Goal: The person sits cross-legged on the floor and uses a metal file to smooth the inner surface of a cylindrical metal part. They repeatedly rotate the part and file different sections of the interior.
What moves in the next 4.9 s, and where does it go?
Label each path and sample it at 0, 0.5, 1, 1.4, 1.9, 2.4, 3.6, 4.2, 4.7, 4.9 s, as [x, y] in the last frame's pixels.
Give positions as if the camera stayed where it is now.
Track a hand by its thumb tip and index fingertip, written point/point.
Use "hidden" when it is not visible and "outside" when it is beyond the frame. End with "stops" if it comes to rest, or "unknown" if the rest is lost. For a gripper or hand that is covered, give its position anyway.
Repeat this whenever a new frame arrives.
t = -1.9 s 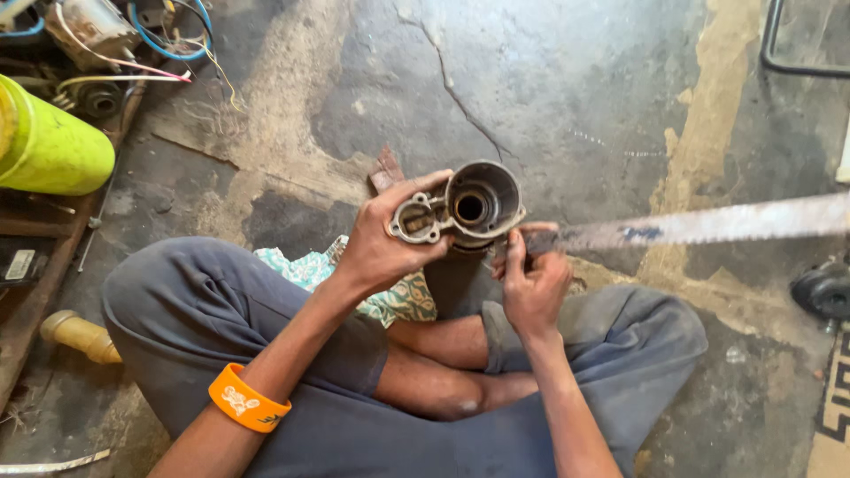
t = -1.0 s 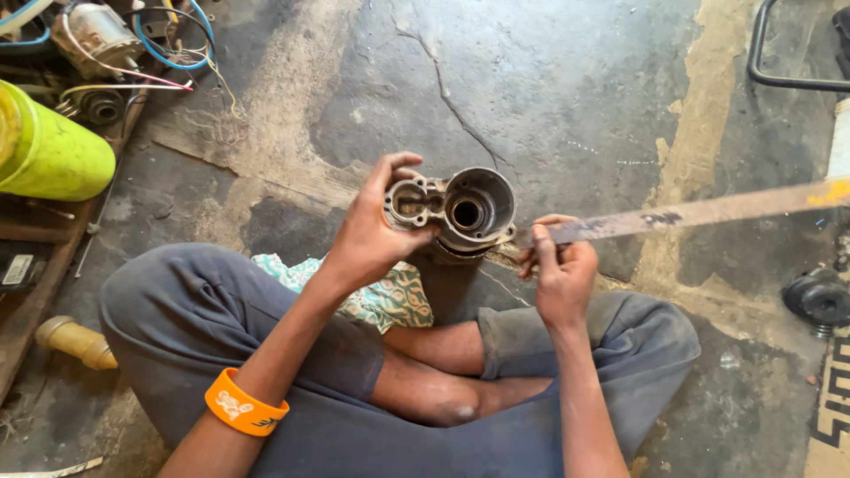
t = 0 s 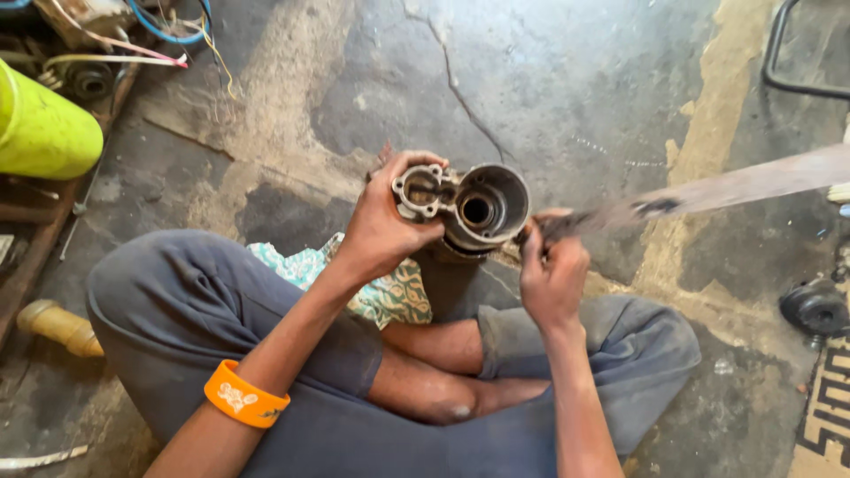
cylindrical metal housing: [470, 207] [470, 208] [469, 207] [465, 208] [464, 207] [462, 210] [448, 210] [466, 199] stops
long hacksaw blade with yellow tip: [697, 195] [696, 174] [700, 158] [695, 159] [701, 158] [686, 167] [653, 200] [672, 186] [577, 165] [570, 167]
left hand: [441, 225]/[442, 170] [442, 228]/[444, 170] [441, 229]/[446, 171] [437, 224]/[442, 173] [434, 229]/[438, 173] [433, 229]/[442, 170] [415, 214]/[415, 166] [437, 189]/[447, 125] [473, 198]/[420, 110] [463, 192]/[419, 107]
right hand: [530, 228]/[535, 220] [524, 233]/[527, 224] [530, 220]/[529, 215] [528, 225]/[526, 223] [520, 225]/[520, 219] [515, 234]/[512, 231] [561, 223]/[550, 219] [541, 226]/[536, 214] [550, 225]/[533, 216] [531, 240]/[537, 203]

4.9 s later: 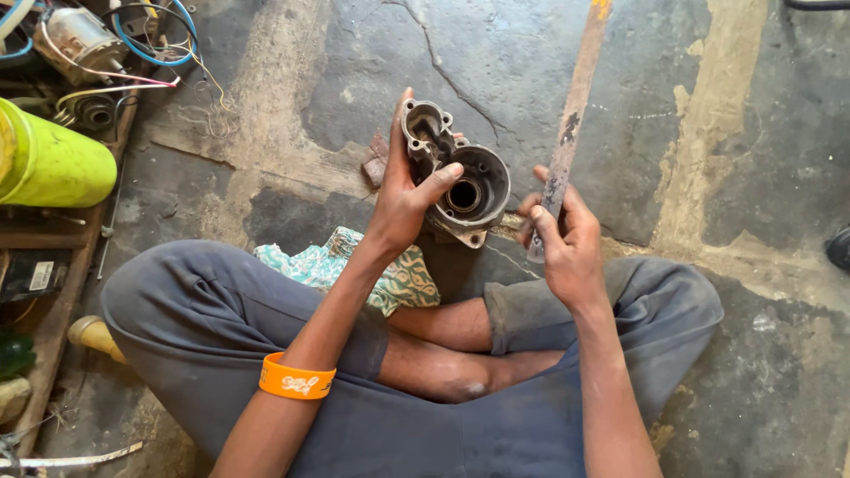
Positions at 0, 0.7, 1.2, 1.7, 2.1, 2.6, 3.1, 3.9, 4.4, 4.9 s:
long hacksaw blade with yellow tip: [568, 130] [524, 149] [597, 149] [602, 153] [624, 217] [675, 362] [657, 341] [622, 327] [625, 321] [630, 328]
left hand: [456, 171]/[403, 91] [445, 169]/[429, 123] [475, 182]/[422, 157] [447, 214]/[429, 153] [462, 208]/[418, 151] [527, 323]/[520, 256] [525, 327]/[525, 288] [462, 233]/[433, 167] [454, 224]/[438, 164] [456, 229]/[442, 169]
right hand: [536, 211]/[538, 173] [538, 204]/[536, 187] [590, 207]/[583, 187] [607, 210]/[608, 167] [635, 216]/[620, 179] [786, 394]/[714, 392] [567, 338]/[550, 291] [529, 221]/[539, 200] [539, 218]/[544, 200] [543, 221]/[548, 203]

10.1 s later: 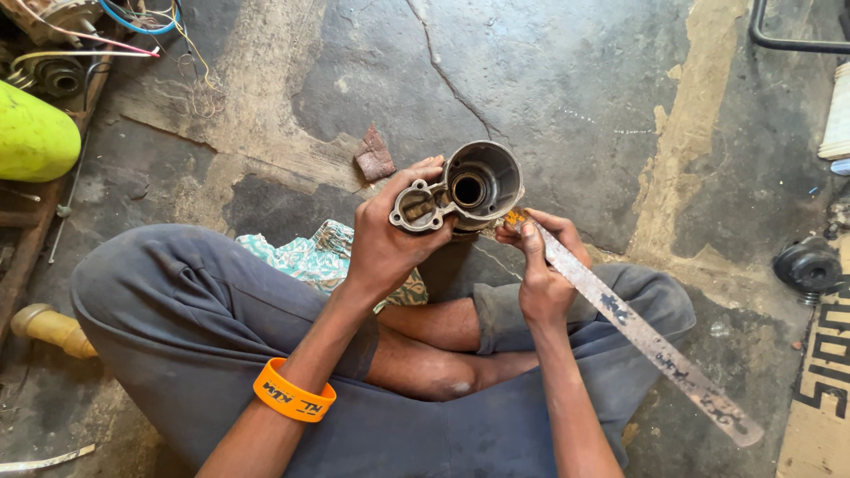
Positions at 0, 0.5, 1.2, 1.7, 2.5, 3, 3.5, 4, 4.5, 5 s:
long hacksaw blade with yellow tip: [624, 319] [614, 322] [599, 329] [601, 328] [598, 331] [590, 342] [592, 346] [588, 348] [586, 350] [594, 346]
left hand: [451, 222]/[438, 169] [452, 219]/[436, 169] [456, 221]/[435, 174] [458, 223]/[438, 176] [455, 221]/[435, 173] [461, 222]/[439, 176] [467, 227]/[437, 183] [469, 227]/[435, 190] [475, 229]/[437, 191] [472, 239]/[438, 199]
right hand: [530, 224]/[528, 212] [527, 224]/[524, 213] [521, 228]/[521, 218] [524, 230]/[524, 218] [516, 232]/[517, 220] [515, 233]/[516, 224] [514, 236]/[516, 223] [514, 236]/[518, 225] [508, 240]/[511, 227] [518, 236]/[522, 225]

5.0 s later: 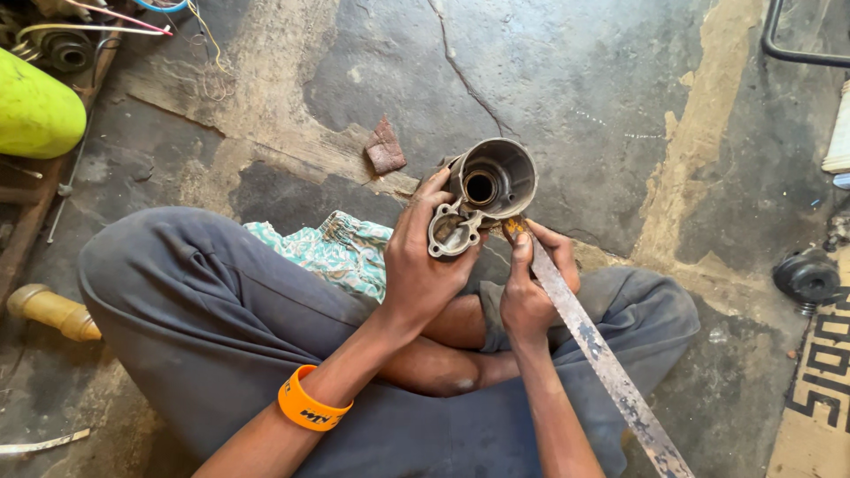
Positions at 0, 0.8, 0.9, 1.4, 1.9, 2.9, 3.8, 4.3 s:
long hacksaw blade with yellow tip: [596, 348] [594, 347] [584, 348] [592, 347] [599, 349] [567, 355] [497, 277] [499, 277]
left hand: [480, 236]/[449, 195] [477, 234]/[449, 203] [476, 233]/[448, 202] [475, 231]/[449, 204] [475, 231]/[449, 204] [473, 231]/[446, 206] [463, 231]/[444, 204] [448, 226]/[441, 188]
right hand: [525, 236]/[530, 225] [521, 238]/[524, 226] [518, 238]/[523, 226] [522, 237]/[527, 228] [521, 237]/[526, 228] [507, 242]/[514, 237] [478, 248]/[486, 239] [481, 246]/[484, 236]

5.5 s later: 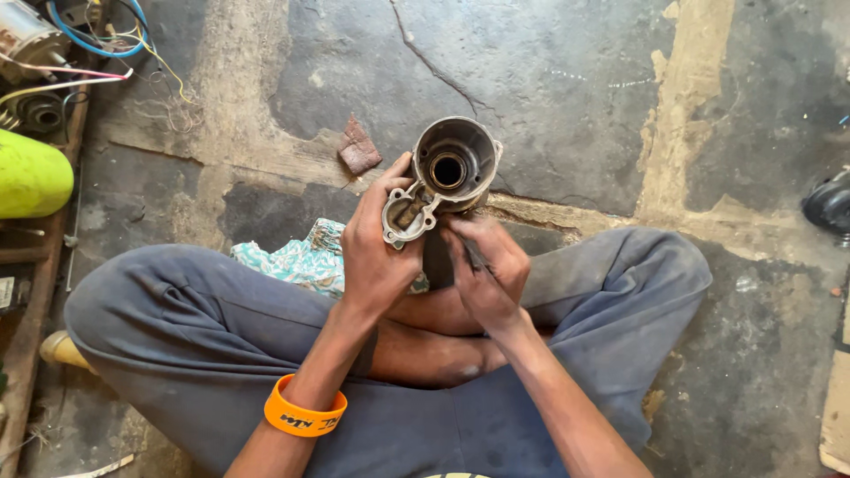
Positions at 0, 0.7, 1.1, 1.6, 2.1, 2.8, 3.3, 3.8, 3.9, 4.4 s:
long hacksaw blade with yellow tip: [475, 258] [554, 331] [560, 332] [563, 328] [553, 332] [551, 336] [553, 334] [551, 330] [561, 320] [568, 326]
right hand: [452, 230]/[458, 216] [460, 229]/[469, 216] [464, 226]/[473, 215] [465, 227]/[473, 216] [464, 226]/[472, 212] [461, 227]/[468, 218] [463, 228]/[467, 219] [468, 225]/[476, 215] stops

